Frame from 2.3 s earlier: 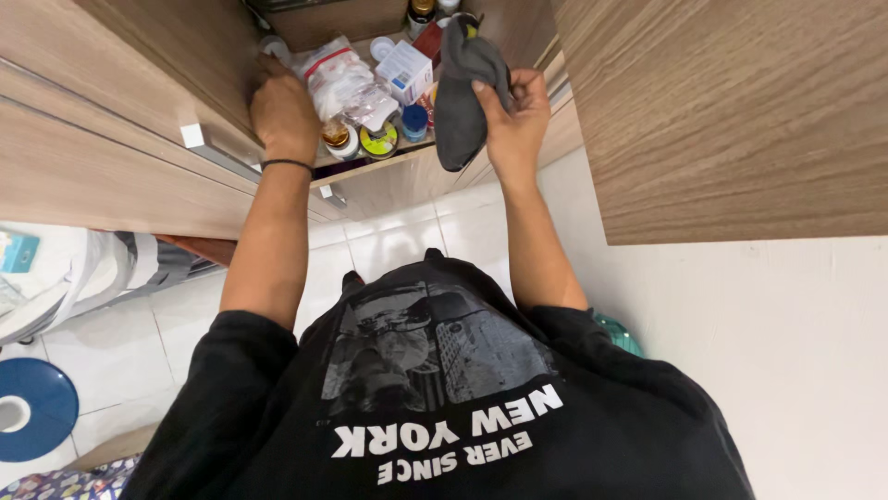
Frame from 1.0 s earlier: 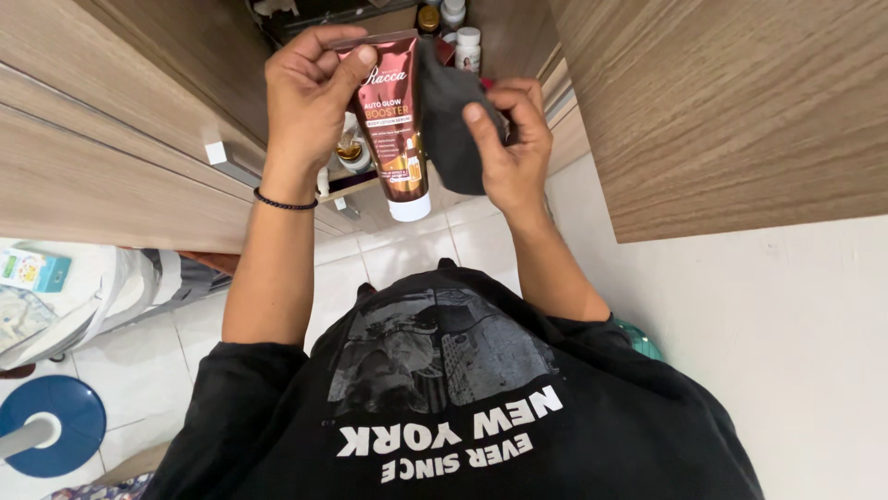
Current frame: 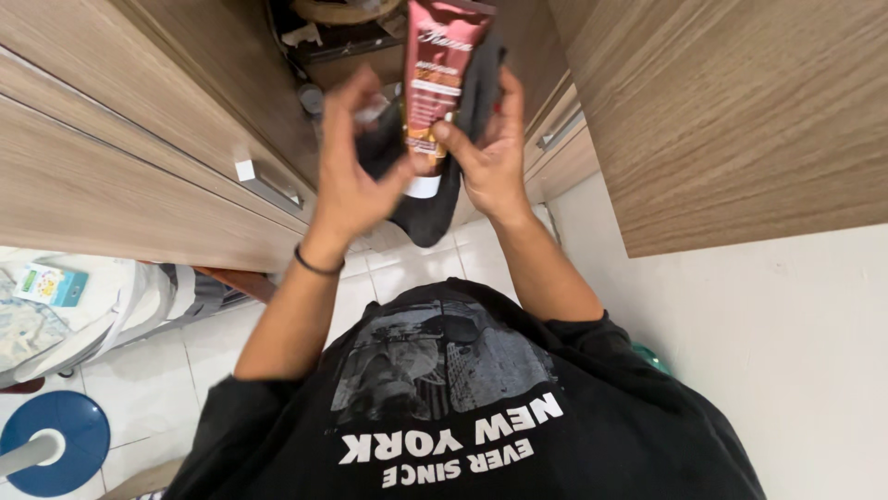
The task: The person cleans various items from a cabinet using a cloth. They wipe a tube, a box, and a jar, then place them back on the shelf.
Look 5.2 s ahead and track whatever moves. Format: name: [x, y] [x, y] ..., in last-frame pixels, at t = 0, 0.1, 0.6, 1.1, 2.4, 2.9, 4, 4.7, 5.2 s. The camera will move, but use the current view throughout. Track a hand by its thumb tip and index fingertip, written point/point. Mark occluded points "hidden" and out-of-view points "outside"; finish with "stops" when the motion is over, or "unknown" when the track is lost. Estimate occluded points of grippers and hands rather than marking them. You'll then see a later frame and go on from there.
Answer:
maroon Racca lotion tube with white cap: [437, 92] [440, 93] [383, 96] [382, 134] [251, 193] [300, 167] [365, 183] [394, 101] [405, 120]
grey and yellow cloth: [447, 167] [471, 121] [453, 152] [397, 87] [271, 139] [368, 171] [411, 152] [413, 193] [417, 227]
left hand: [428, 160]/[365, 74] [447, 210]/[396, 119] [381, 179]/[343, 113] [380, 208]/[356, 139] [260, 237]/[240, 173] [265, 244]/[260, 175] [347, 171]/[386, 175] [396, 184]/[381, 129] [404, 200]/[379, 128]
right hand: [435, 125]/[482, 65] [438, 126]/[488, 68] [487, 107]/[493, 80] [401, 131]/[392, 88] [259, 180]/[250, 132] [390, 119]/[390, 99] [437, 158]/[431, 131] [412, 209]/[414, 195] [426, 213]/[437, 149]

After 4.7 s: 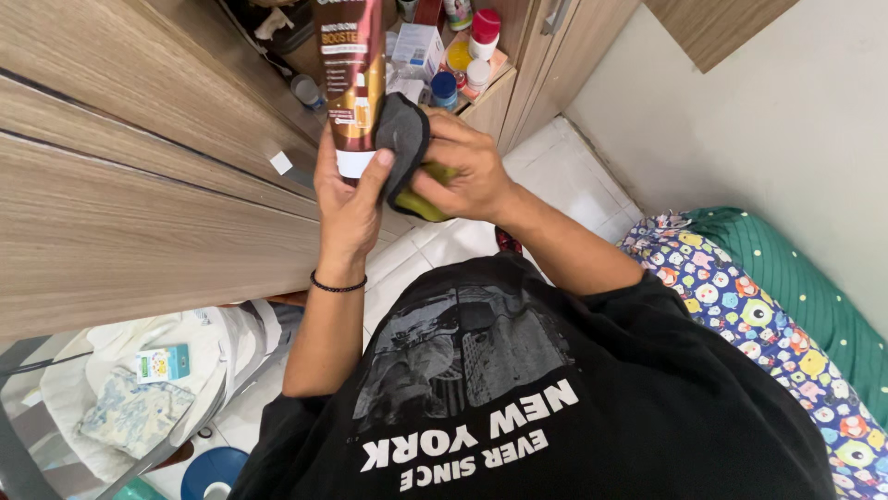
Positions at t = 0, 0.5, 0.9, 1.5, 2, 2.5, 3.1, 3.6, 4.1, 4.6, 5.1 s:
maroon Racca lotion tube with white cap: [352, 69] [371, 84] [349, 78] [347, 100] [364, 93] [354, 102] [296, 49] [304, 44] [347, 90] [342, 101] [334, 87]
grey and yellow cloth: [409, 156] [425, 187] [416, 179] [423, 204] [413, 201] [410, 194] [403, 165] [387, 196] [380, 74] [382, 123] [330, 181]
left hand: [388, 152]/[355, 104] [403, 165]/[351, 104] [393, 159]/[332, 108] [379, 176]/[317, 119] [379, 169]/[327, 111] [372, 173]/[323, 116] [351, 137]/[282, 86] [354, 143]/[287, 83] [369, 171]/[306, 112] [365, 185]/[305, 125] [352, 182]/[291, 122]
right hand: [415, 171]/[411, 157] [427, 170]/[415, 100] [425, 191]/[421, 177] [439, 190]/[430, 184] [420, 180]/[409, 147] [401, 187]/[388, 157] [410, 138]/[399, 140] [392, 144]/[388, 129] [387, 63]/[363, 19] [353, 56]/[343, 13] [329, 162]/[292, 148]

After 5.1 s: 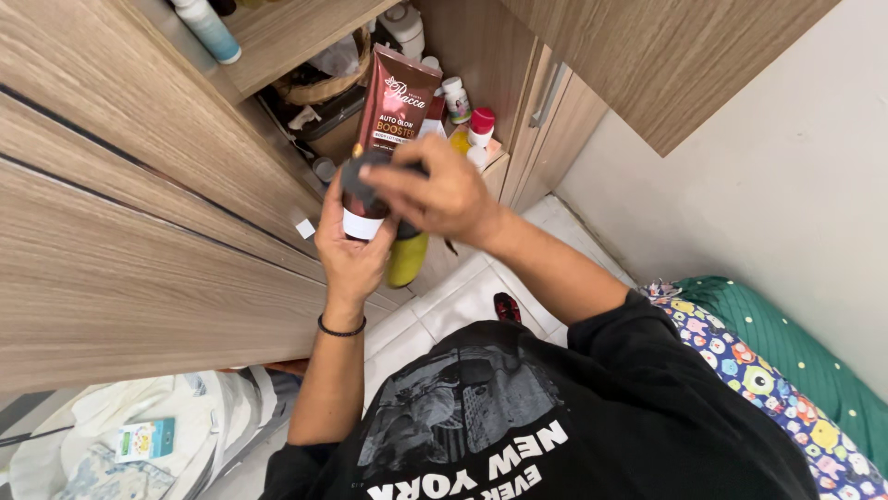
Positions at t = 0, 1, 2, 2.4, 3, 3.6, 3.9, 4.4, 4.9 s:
maroon Racca lotion tube with white cap: [390, 136] [382, 148] [411, 157] [417, 140] [407, 152] [404, 155] [402, 128] [419, 124] [434, 128]
grey and yellow cloth: [391, 201] [371, 115] [404, 237] [390, 180] [406, 231] [438, 188] [391, 156] [448, 38] [500, 153]
left hand: [396, 215]/[350, 162] [399, 215]/[355, 158] [344, 197]/[394, 196] [350, 192]/[401, 205] [345, 200]/[384, 181] [359, 194]/[390, 174] [356, 177]/[385, 158] [378, 175]/[397, 141] [406, 180]/[415, 146]
right hand: [388, 189]/[369, 169] [390, 127]/[383, 102] [397, 222]/[386, 212] [408, 192]/[400, 170] [392, 218]/[386, 200] [425, 137]/[420, 112] [401, 171]/[392, 144] [459, 50]/[462, 19] [467, 96]/[466, 63]

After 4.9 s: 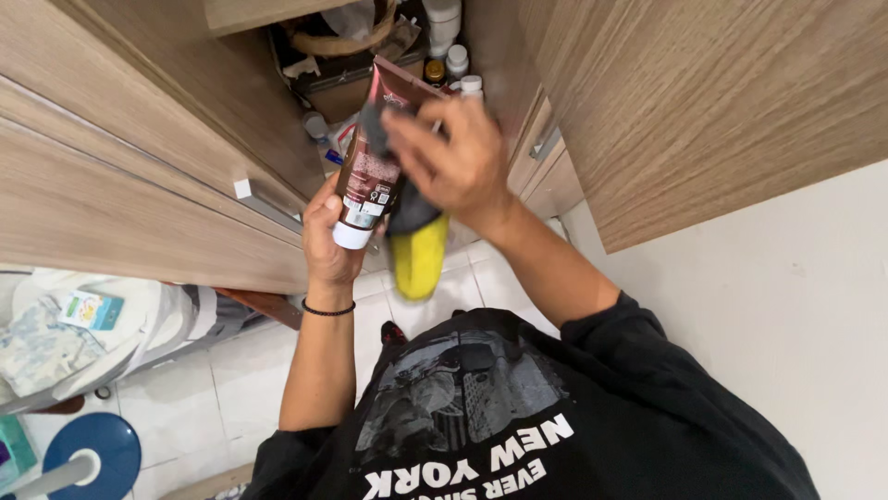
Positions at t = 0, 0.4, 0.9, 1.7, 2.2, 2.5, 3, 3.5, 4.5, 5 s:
maroon Racca lotion tube with white cap: [380, 153] [371, 148] [340, 148] [334, 139] [318, 153] [337, 133] [338, 144] [339, 153] [314, 125] [306, 122]
grey and yellow cloth: [413, 208] [369, 177] [344, 144] [260, 227] [325, 144] [279, 224] [298, 177] [326, 158] [323, 215] [322, 229]
left hand: [332, 199]/[360, 164] [325, 203]/[349, 163] [286, 196]/[318, 157] [265, 178]/[300, 161] [235, 174]/[299, 135] [272, 169]/[323, 157] [277, 163]/[326, 186] [277, 170]/[329, 188] [263, 160]/[313, 150] [274, 162]/[313, 155]
right hand: [398, 141]/[392, 113] [377, 183]/[370, 159] [348, 163]/[349, 138] [277, 235]/[257, 218] [335, 158]/[330, 136] [286, 236]/[269, 218] [310, 194]/[293, 170] [333, 174]/[323, 152] [326, 227]/[320, 208] [321, 221]/[320, 202]

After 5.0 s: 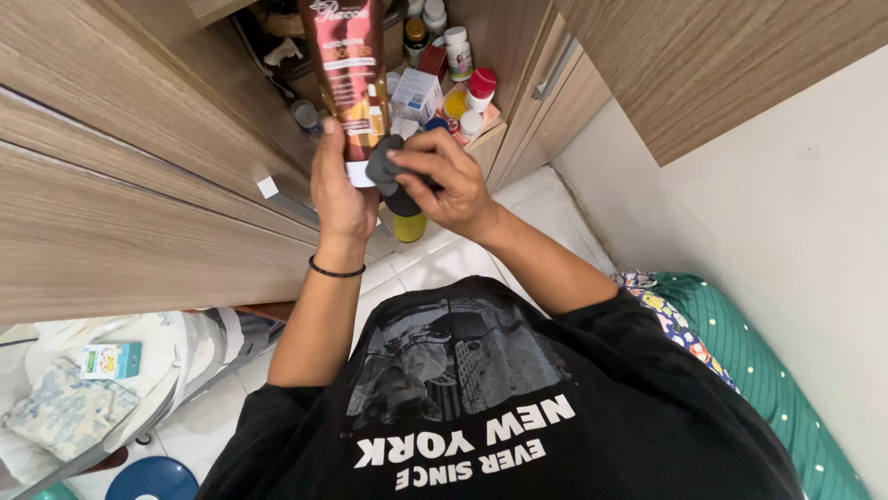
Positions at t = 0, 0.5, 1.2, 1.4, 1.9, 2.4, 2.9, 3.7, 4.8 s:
maroon Racca lotion tube with white cap: [351, 72] [333, 69] [345, 78] [391, 91] [388, 105] [404, 111] [352, 81] [365, 93] [395, 117]
grey and yellow cloth: [395, 181] [392, 160] [390, 181] [396, 187] [379, 123] [442, 87] [364, 208] [359, 134] [420, 59]
left hand: [326, 122]/[361, 110] [312, 123]/[343, 95] [318, 126]/[358, 110] [345, 134]/[379, 117] [352, 148]/[381, 128] [363, 151]/[390, 134] [308, 125]/[352, 107] [331, 135]/[364, 130] [363, 142]/[402, 142]
right hand: [391, 173]/[392, 151] [393, 166]/[391, 142] [397, 173]/[394, 152] [394, 165]/[387, 143] [394, 131]/[388, 104] [425, 27]/outside [364, 209]/[356, 187] [364, 148]/[358, 123] [407, 51]/[404, 23]

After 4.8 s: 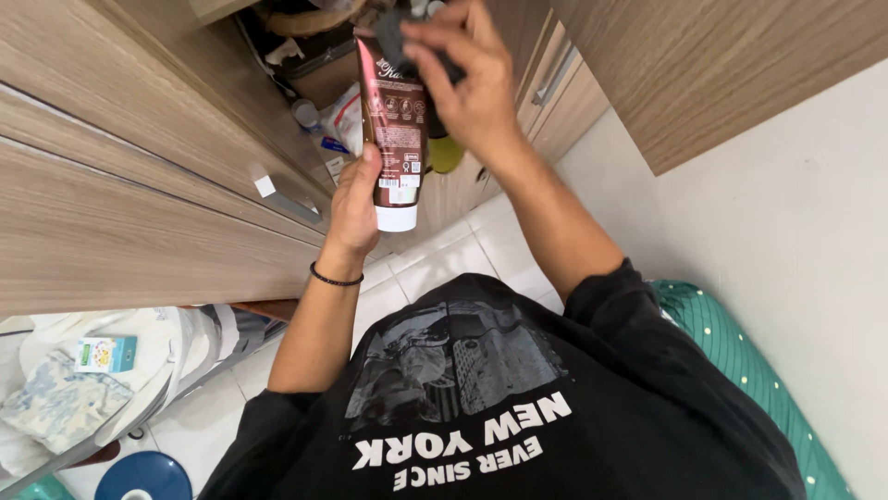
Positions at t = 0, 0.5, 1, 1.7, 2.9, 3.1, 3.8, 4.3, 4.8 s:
maroon Racca lotion tube with white cap: [397, 125] [267, 126] [199, 197] [286, 130] hidden hidden outside outside hidden
grey and yellow cloth: [423, 69] [400, 209] [408, 66] [378, 46] stops
left hand: [365, 148]/[404, 149] [289, 185]/[319, 159] [277, 220]/[218, 183] [354, 149]/[281, 133] unknown
right hand: [410, 61]/[408, 35] [405, 143]/[407, 126] [422, 29]/[434, 40] [372, 174]/[363, 139] unknown

